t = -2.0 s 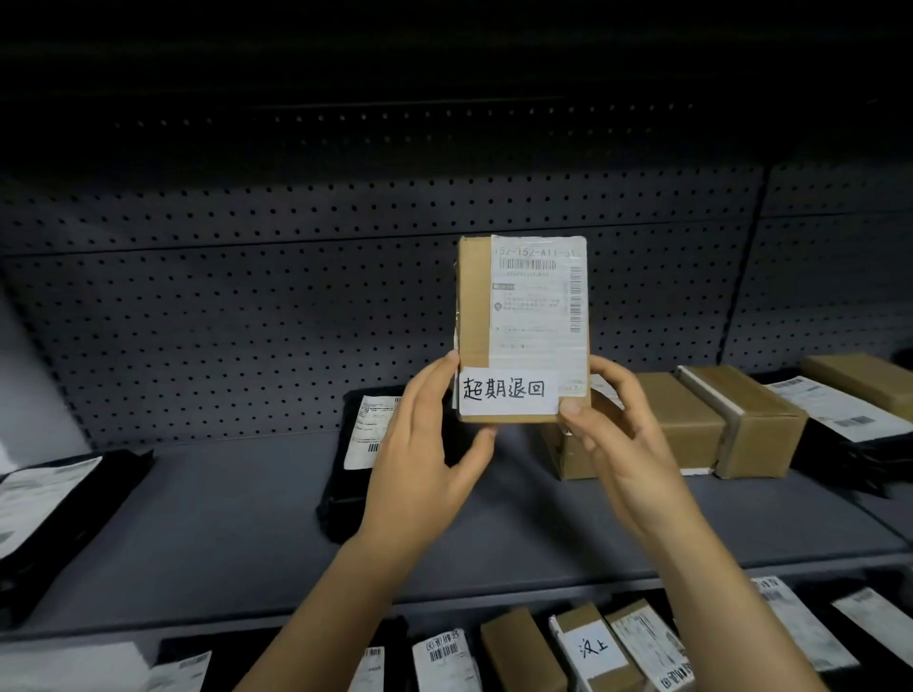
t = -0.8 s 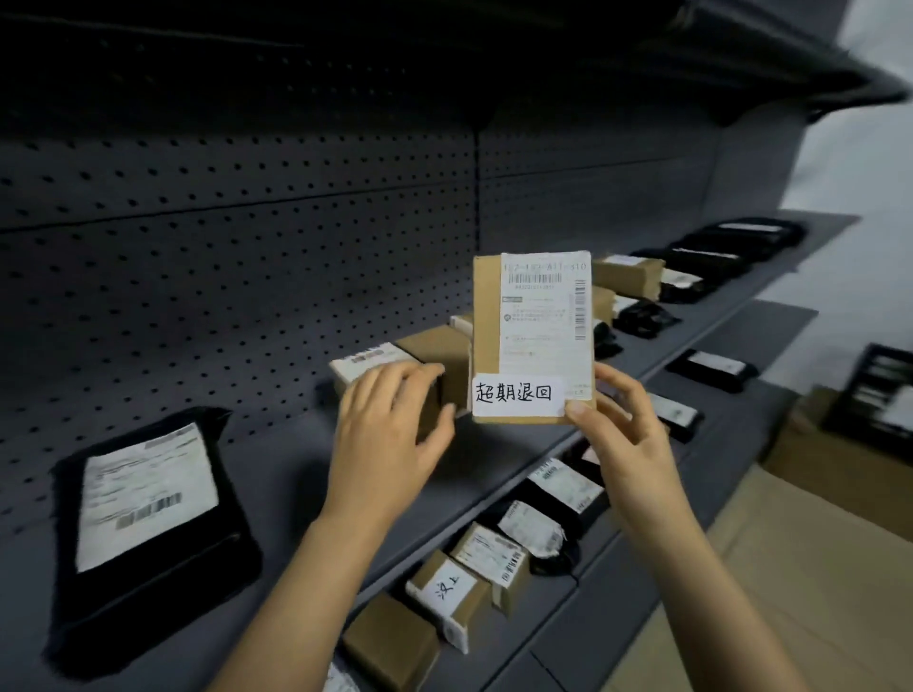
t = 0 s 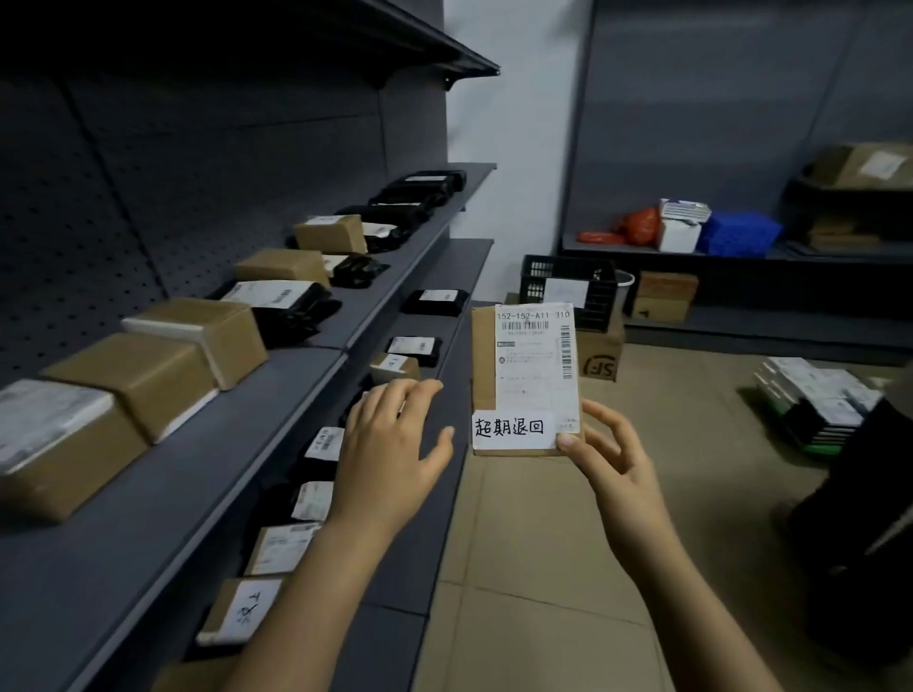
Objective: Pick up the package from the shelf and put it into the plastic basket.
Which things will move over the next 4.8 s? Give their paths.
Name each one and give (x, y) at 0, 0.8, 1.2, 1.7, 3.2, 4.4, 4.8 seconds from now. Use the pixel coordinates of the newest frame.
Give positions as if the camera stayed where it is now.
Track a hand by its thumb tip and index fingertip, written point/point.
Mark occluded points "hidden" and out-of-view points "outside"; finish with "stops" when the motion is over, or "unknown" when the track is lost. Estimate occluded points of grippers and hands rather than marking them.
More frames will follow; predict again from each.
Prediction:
cardboard box with white label and brown strip: (525, 378) (620, 307) (581, 259) (591, 232) (597, 201) (586, 271) (585, 292)
left hand: (443, 431)/(433, 389) (567, 336)/(567, 311) (541, 280)/(542, 262) (560, 248)/(561, 234) (570, 207)/(570, 200) (570, 275)/(570, 273) (577, 300)/(575, 295)
right hand: (559, 439)/(572, 404) (642, 337)/(650, 322) (592, 278)/(602, 269) (600, 244)/(608, 238) (602, 206)/(607, 205) (590, 270)/(594, 275) (589, 293)/(592, 297)

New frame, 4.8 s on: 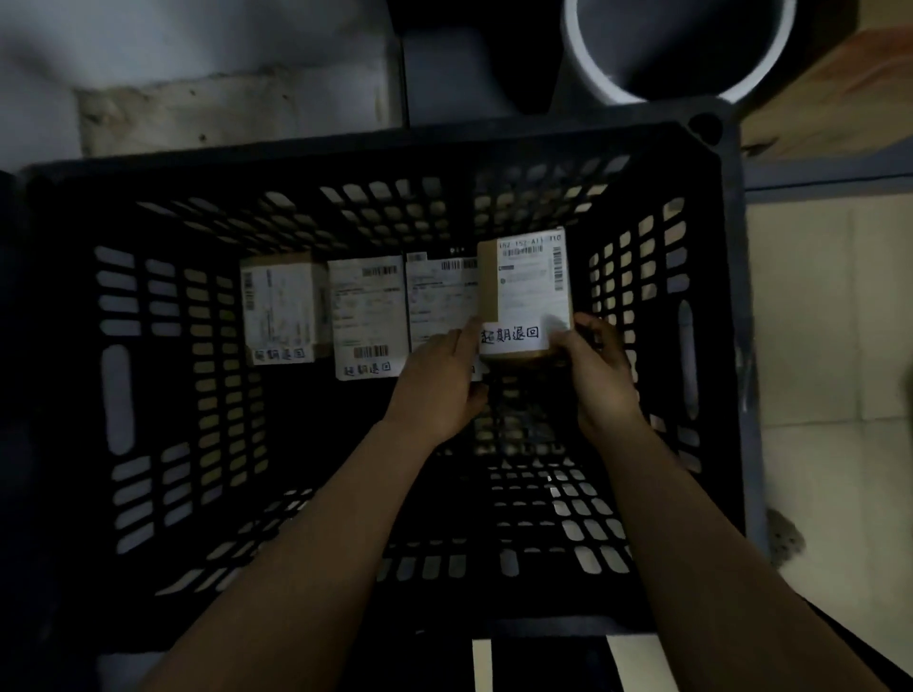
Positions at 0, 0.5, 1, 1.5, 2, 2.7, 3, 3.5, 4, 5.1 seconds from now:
left hand: (486, 387)/(476, 312) (492, 378)/(481, 313) (434, 375)/(434, 316) unknown
right hand: (549, 324)/(564, 314) (564, 331)/(564, 302) (545, 349)/(553, 293) outside unknown

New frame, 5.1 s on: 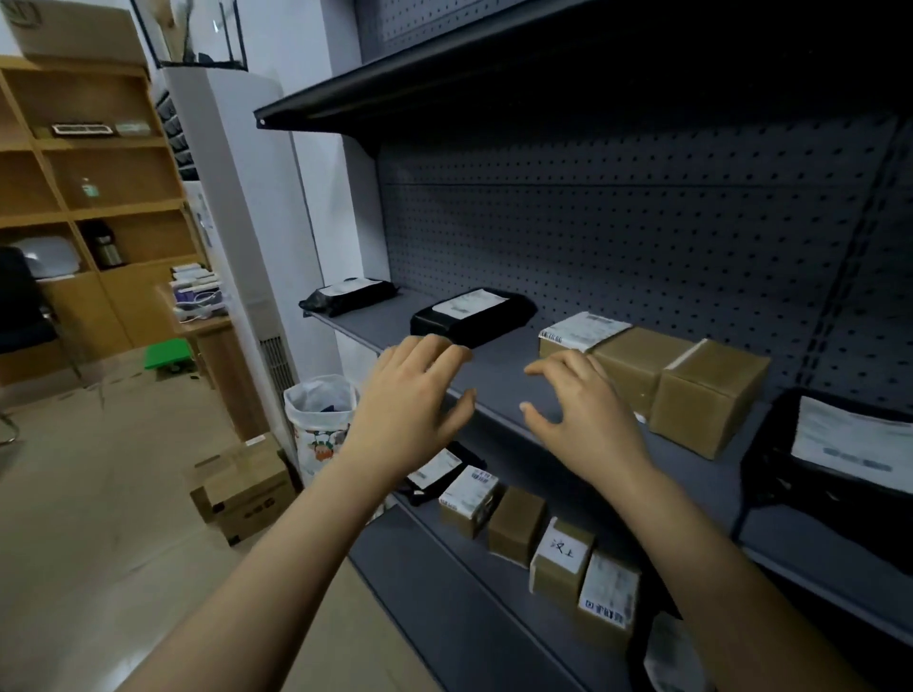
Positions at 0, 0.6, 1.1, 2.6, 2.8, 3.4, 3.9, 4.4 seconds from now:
small cardboard box with full white label: (578, 338) (578, 338) (574, 344) (557, 257) (554, 266) (521, 318) (555, 291) (568, 283)
left hand: (467, 389)/(460, 363) (530, 324)/(527, 314) (551, 328)/(558, 326) (524, 279)/(523, 244) (531, 269)/(525, 244) (516, 294)/(536, 280) (508, 292)/(516, 264) (531, 286)/(543, 278)
right hand: (526, 403)/(528, 374) (576, 345)/(587, 327) (578, 335)/(598, 349) (556, 298)/(573, 279) (559, 303)/(571, 286) (517, 319)/(553, 283) (547, 287)/(581, 277) (567, 302)/(589, 289)

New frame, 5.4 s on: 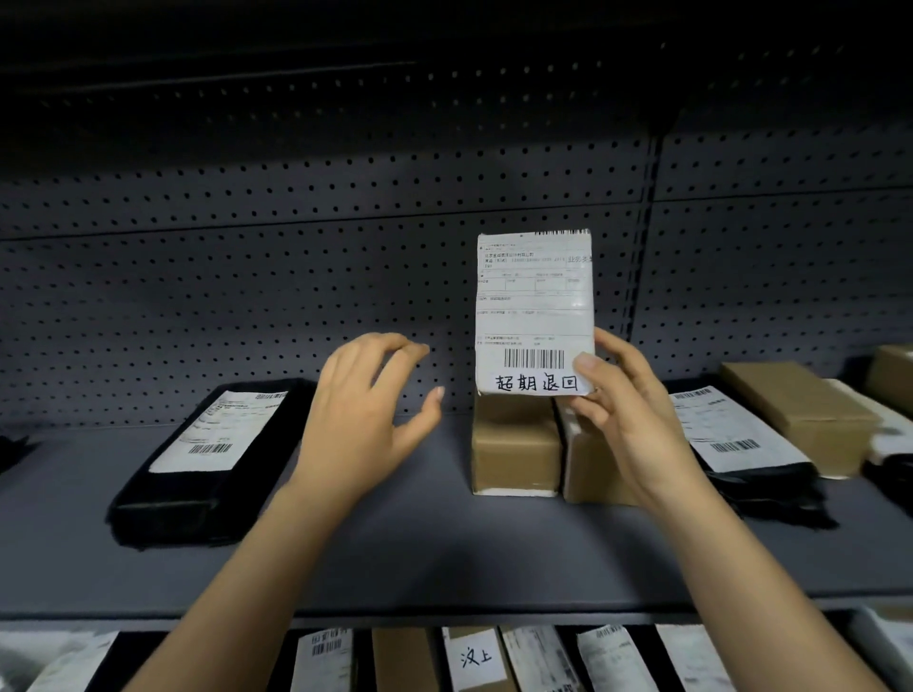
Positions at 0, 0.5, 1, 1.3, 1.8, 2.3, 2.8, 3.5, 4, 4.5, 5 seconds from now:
small cardboard box with full white label: (534, 312) (654, 337) outside hidden hidden hidden hidden hidden hidden hidden outside
left hand: (430, 384)/(414, 351) (546, 404)/(540, 364) outside/(748, 676) outside unknown
right hand: (566, 363)/(578, 331) (694, 396)/(713, 359) outside unknown

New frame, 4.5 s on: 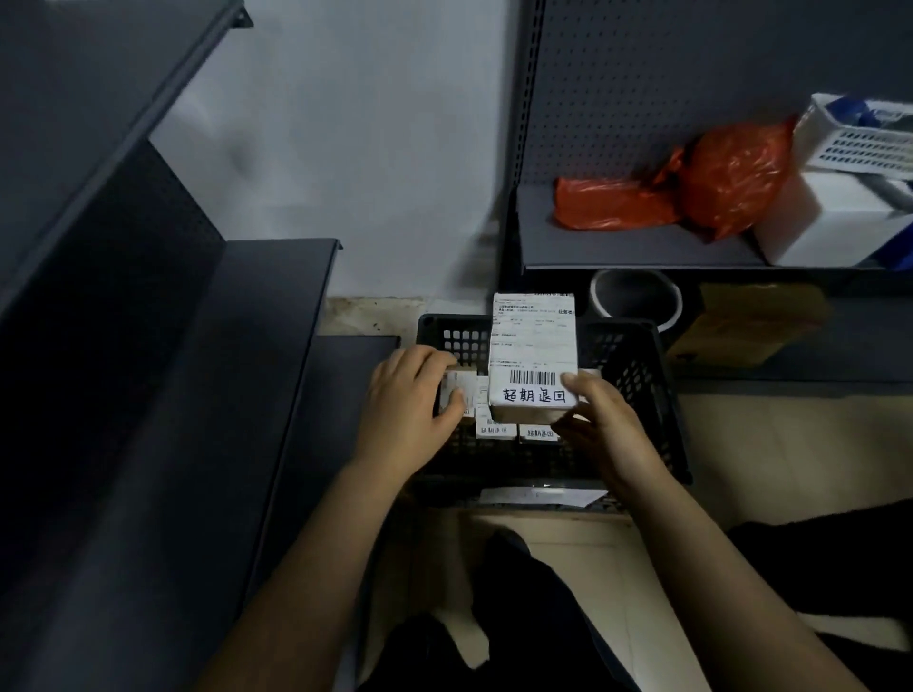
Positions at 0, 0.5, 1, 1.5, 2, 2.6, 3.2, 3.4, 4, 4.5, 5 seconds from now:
small cardboard box with full white label: (532, 355) (497, 400) (469, 446) (461, 458) (466, 461) (466, 461) hidden hidden hidden hidden hidden
left hand: (456, 392)/(449, 365) (468, 411)/(460, 397) (459, 465)/(456, 449) (455, 486)/(450, 454) (463, 422)/(463, 404) (413, 483)/(392, 478) unknown
right hand: (564, 379)/(555, 376) (518, 404)/(521, 404) (485, 458)/(480, 460) (479, 480)/(483, 465) (494, 422)/(487, 413) (443, 437)/(414, 425) unknown

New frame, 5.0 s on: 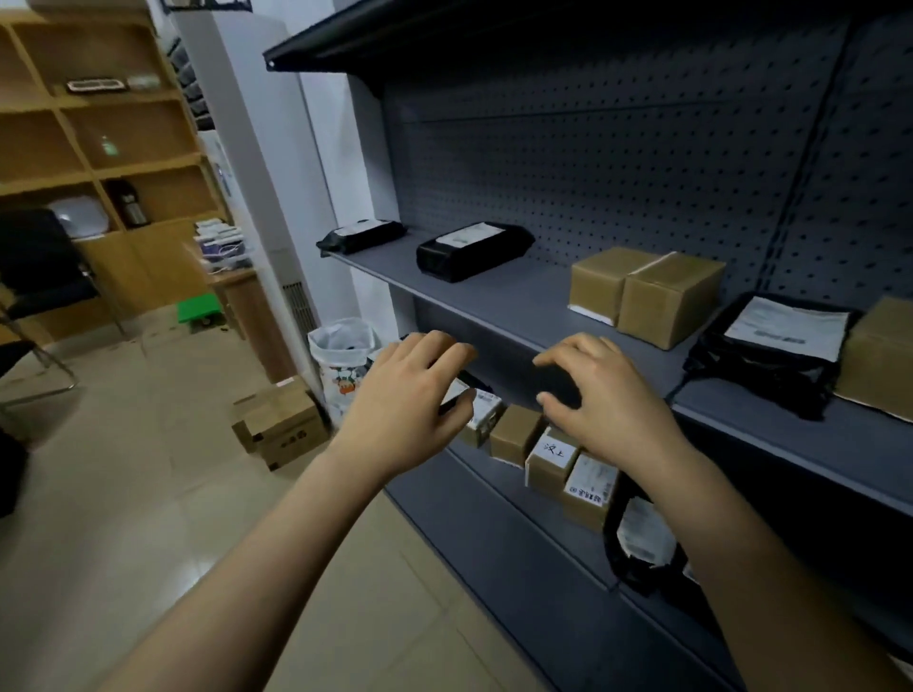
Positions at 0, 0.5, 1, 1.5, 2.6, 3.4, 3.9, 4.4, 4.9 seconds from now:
small taped cardboard box with white label: (606, 282) (606, 282) (606, 282) (606, 282) (564, 260) (551, 261) (554, 272) (561, 222) (569, 169)
left hand: (464, 391)/(464, 356) (514, 289)/(517, 270) (559, 263)/(562, 252) (564, 277)/(585, 259) (543, 271)/(551, 227) (522, 280)/(518, 267) (530, 287)/(538, 252) (526, 258)/(527, 213) (520, 221)/(522, 187)
right hand: (542, 390)/(534, 358) (567, 295)/(569, 274) (587, 273)/(596, 255) (587, 294)/(602, 271) (558, 270)/(572, 244) (540, 268)/(560, 240) (559, 259)/(566, 270) (556, 245)/(573, 229) (541, 198)/(584, 180)

